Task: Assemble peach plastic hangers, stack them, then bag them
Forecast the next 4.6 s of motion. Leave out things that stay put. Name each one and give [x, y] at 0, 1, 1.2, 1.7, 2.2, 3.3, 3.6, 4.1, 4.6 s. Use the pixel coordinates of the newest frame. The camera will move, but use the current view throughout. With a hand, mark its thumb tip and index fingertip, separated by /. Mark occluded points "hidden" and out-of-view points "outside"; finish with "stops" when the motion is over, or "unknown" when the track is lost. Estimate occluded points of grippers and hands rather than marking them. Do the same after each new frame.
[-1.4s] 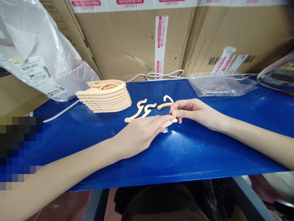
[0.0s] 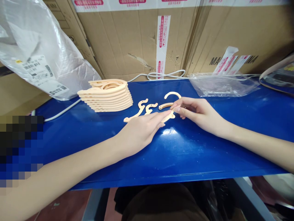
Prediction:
peach hanger hook: [176, 95] [164, 94] [157, 102] [155, 96] [153, 97] [152, 96] [152, 96] [157, 99] [159, 102]
peach hanger arm: [166, 118] [146, 126] [142, 135] [141, 132] [140, 133] [137, 134] stops
peach hanger arm: [168, 105] [168, 105] [168, 105] [175, 110] [168, 116] [173, 119] [173, 119] [172, 120] [172, 123]
left hand: [164, 124]/[173, 112] [163, 115]/[161, 119] [159, 115]/[164, 118] [159, 114]/[163, 111] [157, 113]/[161, 112] [156, 109]/[165, 111] [157, 112]/[168, 116] [161, 114]/[166, 122] [161, 116]/[168, 121]
right hand: [174, 110]/[172, 112] [179, 117]/[167, 107] [179, 107]/[173, 97] [187, 108]/[173, 106] [172, 118]/[174, 118] [173, 125]/[174, 124] [174, 122]/[170, 119] [174, 123]/[167, 117] [174, 127]/[165, 120]

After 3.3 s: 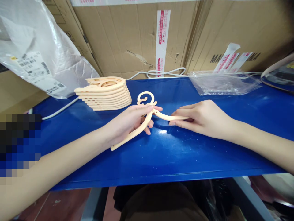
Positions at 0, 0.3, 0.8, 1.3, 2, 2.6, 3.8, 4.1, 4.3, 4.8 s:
peach hanger hook: [151, 94] [150, 94] [155, 97] [158, 100] [155, 96] [157, 95] [160, 102] [161, 101] [160, 101] [158, 100]
peach hanger arm: [172, 118] [172, 117] [171, 118] [171, 122] [171, 121] [172, 121] [172, 121] [171, 121] [171, 122] [170, 124]
left hand: [155, 107]/[164, 110] [156, 110]/[167, 115] [160, 112]/[165, 121] [160, 114]/[167, 120] [160, 110]/[167, 117] [161, 111]/[168, 116] [162, 115]/[168, 117] [162, 116]/[168, 118] [161, 115]/[166, 119] [159, 115]/[165, 120]
right hand: [172, 124]/[173, 123] [173, 121]/[169, 117] [174, 121]/[167, 115] [173, 126]/[164, 119] [172, 125]/[167, 120] [173, 124]/[168, 120] [173, 124]/[168, 120] [173, 124]/[168, 120] [172, 125]/[164, 118] [172, 129]/[161, 119]

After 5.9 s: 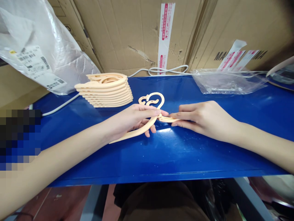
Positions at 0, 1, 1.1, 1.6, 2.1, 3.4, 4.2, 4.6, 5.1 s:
peach hanger hook: [161, 95] [160, 97] [160, 97] [161, 98] [163, 99] [166, 96] [173, 100] [173, 107] [172, 109]
peach hanger arm: [136, 133] [136, 132] [135, 132] [136, 131] [137, 132] [137, 132] [110, 124] [114, 119] [116, 118]
peach hanger arm: [174, 120] [172, 124] [172, 124] [173, 121] [173, 123] [173, 126] [180, 120] [178, 116] [176, 117]
left hand: [164, 111]/[170, 116] [161, 114]/[168, 119] [162, 114]/[168, 119] [162, 114]/[169, 117] [162, 117]/[169, 120] [163, 118]/[170, 120] [162, 131]/[153, 129] [164, 134]/[150, 133] [164, 136]/[152, 133]
right hand: [175, 123]/[167, 117] [174, 128]/[166, 123] [173, 128]/[166, 123] [174, 125]/[167, 120] [174, 127]/[166, 121] [173, 130]/[166, 130] [173, 132]/[175, 116] [172, 133]/[166, 97] [172, 133]/[165, 106]

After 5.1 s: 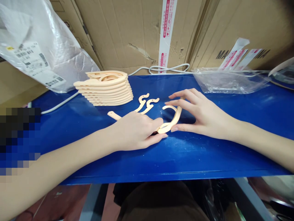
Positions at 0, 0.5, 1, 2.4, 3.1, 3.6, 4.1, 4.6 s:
peach hanger hook: [173, 108] [168, 108] [165, 108] [173, 101] [172, 107] [179, 100] [186, 93] [185, 94]
peach hanger arm: [116, 117] [119, 115] [121, 115] [174, 117] [175, 117] [173, 112] [176, 111] [177, 110]
peach hanger arm: [177, 116] [177, 118] [174, 115] [175, 94] [171, 102] [174, 102] [191, 88] [190, 91]
small peach clip hook: [149, 106] [149, 106] [149, 106] [149, 106] [149, 106] [149, 106] [149, 106] [158, 105]
left hand: [164, 135]/[152, 132] [165, 138]/[150, 135] [165, 138]/[151, 134] [162, 119]/[158, 119] [161, 119]/[157, 121] [161, 121]/[161, 110] [161, 121]/[160, 108] [160, 119]/[160, 114]
right hand: [172, 132]/[166, 105] [174, 133]/[166, 116] [174, 130]/[168, 113] [186, 104]/[176, 106] [176, 115]/[170, 111] [177, 118]/[175, 117] [178, 116]/[174, 112] [178, 115]/[175, 113]

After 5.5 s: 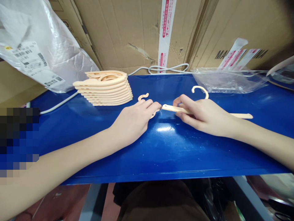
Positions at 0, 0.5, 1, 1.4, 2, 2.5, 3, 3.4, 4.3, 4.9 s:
peach hanger hook: [202, 88] [208, 92] [205, 96] [190, 97] [179, 114] [180, 109] [174, 107] [173, 109] [173, 103] [173, 101]
peach hanger arm: [178, 109] [178, 113] [177, 122] [179, 120] [187, 125] [185, 122] [180, 117] [178, 120] stops
peach hanger arm: [236, 115] [243, 119] [251, 125] [215, 114] [179, 103] [179, 100] [173, 100] [171, 102] [172, 95] [174, 94]
small peach clip hook: [154, 114] [156, 113] [156, 122] [157, 126] [158, 133] [157, 125] [155, 122] [156, 125] [157, 129] [157, 128]
left hand: [146, 113]/[158, 111] [161, 114]/[161, 111] [166, 125]/[165, 120] [169, 126]/[156, 130] [169, 135]/[156, 137] [166, 125]/[155, 127] [164, 122]/[154, 124] [164, 125]/[154, 126] [167, 129]/[156, 128] [167, 129]/[156, 128]
right hand: [178, 115]/[174, 110] [175, 116]/[174, 117] [174, 128]/[168, 127] [174, 126]/[172, 123] [185, 97]/[188, 71] [192, 88]/[186, 82] [188, 108]/[181, 114] [181, 115]/[173, 115] [176, 112]/[172, 106] [178, 110]/[178, 110]

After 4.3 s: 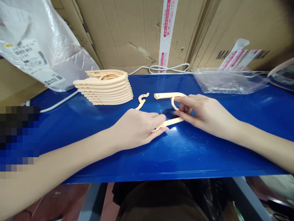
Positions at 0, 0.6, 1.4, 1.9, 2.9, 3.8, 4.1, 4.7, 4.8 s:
peach hanger hook: [173, 103] [174, 101] [174, 103] [177, 101] [173, 104] [173, 109] [174, 109] [176, 100] [178, 99]
peach hanger arm: [176, 120] [177, 121] [178, 123] [178, 123] [172, 119] [171, 125] [172, 121] [176, 114] [176, 114]
peach hanger arm: [173, 95] [175, 94] [175, 95] [177, 96] [177, 98] [178, 103] [178, 103] [179, 96] [180, 94]
small peach clip hook: [158, 128] [158, 128] [158, 128] [157, 126] [155, 122] [152, 113] [152, 113] [155, 109] [156, 108]
left hand: [167, 129]/[156, 127] [167, 129]/[157, 128] [166, 129]/[155, 129] [165, 126]/[155, 126] [164, 122]/[153, 124] [163, 112]/[168, 109] [162, 113]/[166, 108] [161, 110]/[156, 113] [162, 110]/[157, 114]
right hand: [177, 112]/[173, 105] [178, 110]/[178, 110] [178, 111]/[182, 112] [178, 113]/[178, 113] [177, 123]/[174, 123] [175, 128]/[175, 127] [175, 125]/[173, 123] [176, 119]/[171, 117] [176, 120]/[170, 117]

